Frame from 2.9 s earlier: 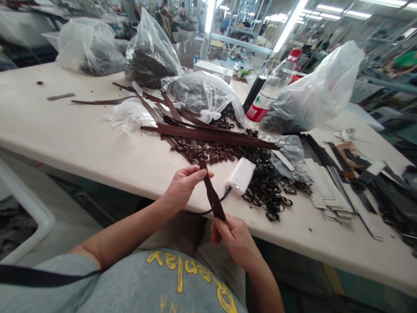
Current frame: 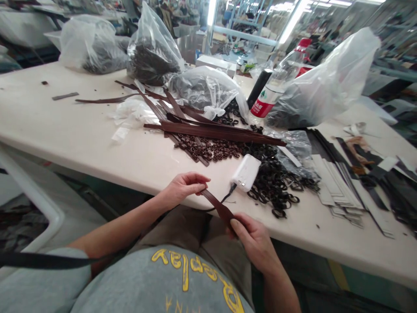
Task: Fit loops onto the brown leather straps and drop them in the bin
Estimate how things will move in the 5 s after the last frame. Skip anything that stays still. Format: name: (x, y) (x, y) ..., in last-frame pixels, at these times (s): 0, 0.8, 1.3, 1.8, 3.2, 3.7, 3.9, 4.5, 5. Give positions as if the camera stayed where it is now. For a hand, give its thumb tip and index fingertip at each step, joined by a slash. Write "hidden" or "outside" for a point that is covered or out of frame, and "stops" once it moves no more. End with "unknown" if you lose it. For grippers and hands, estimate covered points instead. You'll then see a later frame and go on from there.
brown leather strap with grey backing: (222, 211) (223, 211) (221, 215) (219, 212) (226, 201) (229, 205) (230, 206) (226, 206) (219, 205)
left hand: (207, 187)/(208, 182) (217, 201)/(218, 190) (213, 214)/(217, 210) (209, 196)/(208, 196) (215, 186)/(215, 186) (220, 192)/(218, 194) (222, 198)/(219, 198) (217, 196)/(217, 195) (214, 196)/(215, 195)
right hand: (232, 220)/(226, 225) (215, 210)/(213, 206) (215, 214)/(211, 215) (215, 213)/(213, 214) (222, 200)/(221, 203) (222, 202)/(221, 203) (223, 202)/(221, 204) (219, 206)/(218, 202) (217, 207)/(215, 212)

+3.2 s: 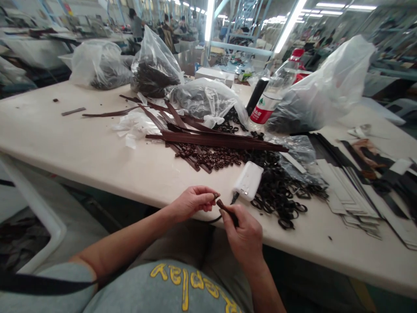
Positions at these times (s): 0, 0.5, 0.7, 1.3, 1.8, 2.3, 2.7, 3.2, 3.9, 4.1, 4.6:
brown leather strap with grey backing: (229, 212) (231, 217) (232, 217) (229, 218) (221, 217) (226, 217) (221, 211) (217, 210) (216, 204) (213, 206) (213, 201)
left hand: (216, 197)/(216, 197) (221, 203)/(219, 204) (224, 210)/(221, 208) (218, 207)/(219, 205) (216, 208)/(216, 206) (219, 208)/(218, 206) (215, 201)/(216, 200) (222, 217)/(222, 212) (222, 211)/(223, 204) (225, 222)/(225, 213) (219, 209)/(220, 204)
right hand: (224, 211)/(223, 214) (224, 213)/(223, 214) (225, 214)/(223, 216) (221, 217)/(220, 213) (219, 218)/(217, 224) (220, 220)/(219, 218) (222, 220)/(221, 225) (218, 222)/(216, 224) (225, 219)/(224, 229) (221, 220)/(218, 227) (218, 221)/(222, 227)

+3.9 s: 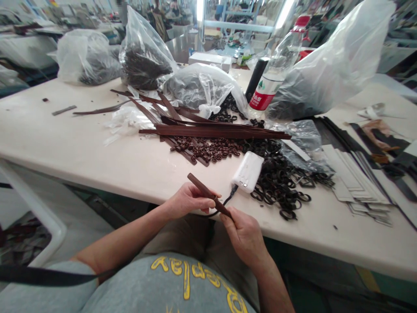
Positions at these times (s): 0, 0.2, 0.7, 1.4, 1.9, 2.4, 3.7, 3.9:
brown leather strap with grey backing: (213, 198) (209, 200) (209, 195) (210, 199) (209, 196) (209, 196) (202, 194) (202, 197)
left hand: (218, 206)/(219, 198) (221, 217)/(222, 207) (214, 203)/(216, 198) (219, 216)/(222, 205) (217, 208)/(217, 201) (216, 207)/(216, 201) (205, 197)/(206, 192) (200, 194)/(200, 189)
right hand: (223, 213)/(223, 223) (218, 214)/(216, 221) (216, 215)/(220, 221) (216, 213)/(215, 209) (214, 214)/(219, 211) (215, 215)/(219, 208) (225, 213)/(223, 217) (227, 218)/(226, 226)

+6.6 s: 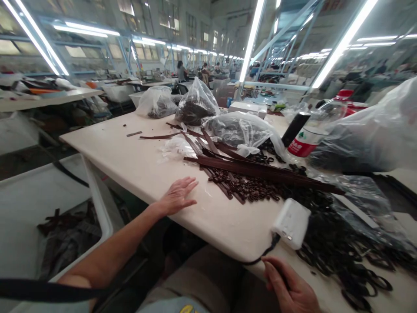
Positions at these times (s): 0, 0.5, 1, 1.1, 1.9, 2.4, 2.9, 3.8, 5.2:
brown leather strap: hidden hidden hidden hidden (253, 198) (270, 249) outside (243, 287) (264, 280)
left hand: (196, 202)/(198, 184) (191, 177)/(188, 181) (198, 164)/(200, 163) (198, 165)/(200, 163) (218, 217)/(213, 211) (232, 294)/(224, 289) (229, 258)/(225, 265) (229, 275)/(235, 280) (225, 226)/(217, 234)

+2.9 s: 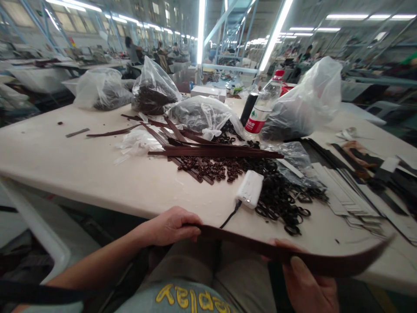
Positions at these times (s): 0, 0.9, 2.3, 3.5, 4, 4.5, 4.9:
brown leather strap: (267, 250) (216, 252) (231, 240) (225, 251) (223, 256) (223, 251) (220, 244)
left hand: (200, 234)/(198, 241) (204, 248)/(209, 249) (195, 207)/(189, 216) (215, 251)/(219, 256) (214, 247)/(215, 254) (213, 243)/(219, 242) (213, 244)/(222, 234)
right hand: (290, 251)/(278, 242) (222, 259)/(225, 265) (246, 256)/(249, 262) (220, 253)/(216, 246) (217, 252)/(215, 246) (219, 247)/(216, 243) (218, 246)/(217, 250)

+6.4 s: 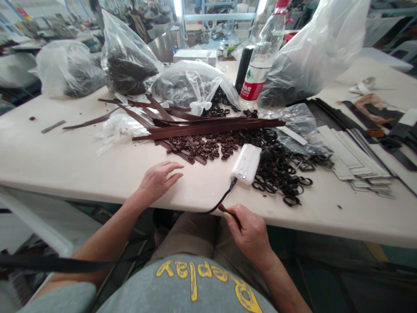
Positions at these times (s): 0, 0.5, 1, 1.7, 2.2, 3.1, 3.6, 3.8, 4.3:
brown leather strap: (231, 215) (231, 215) (231, 215) (241, 210) (244, 208) (243, 209) (243, 209) (243, 209) hidden
left hand: (181, 173)/(183, 169) (186, 177)/(189, 174) (187, 175)/(189, 172) (191, 170)/(193, 169) (188, 166)/(191, 166) stops
right hand: (227, 214)/(227, 219) (227, 213)/(226, 217) (227, 214)/(226, 218) (235, 208)/(234, 211) (238, 205)/(238, 209) stops

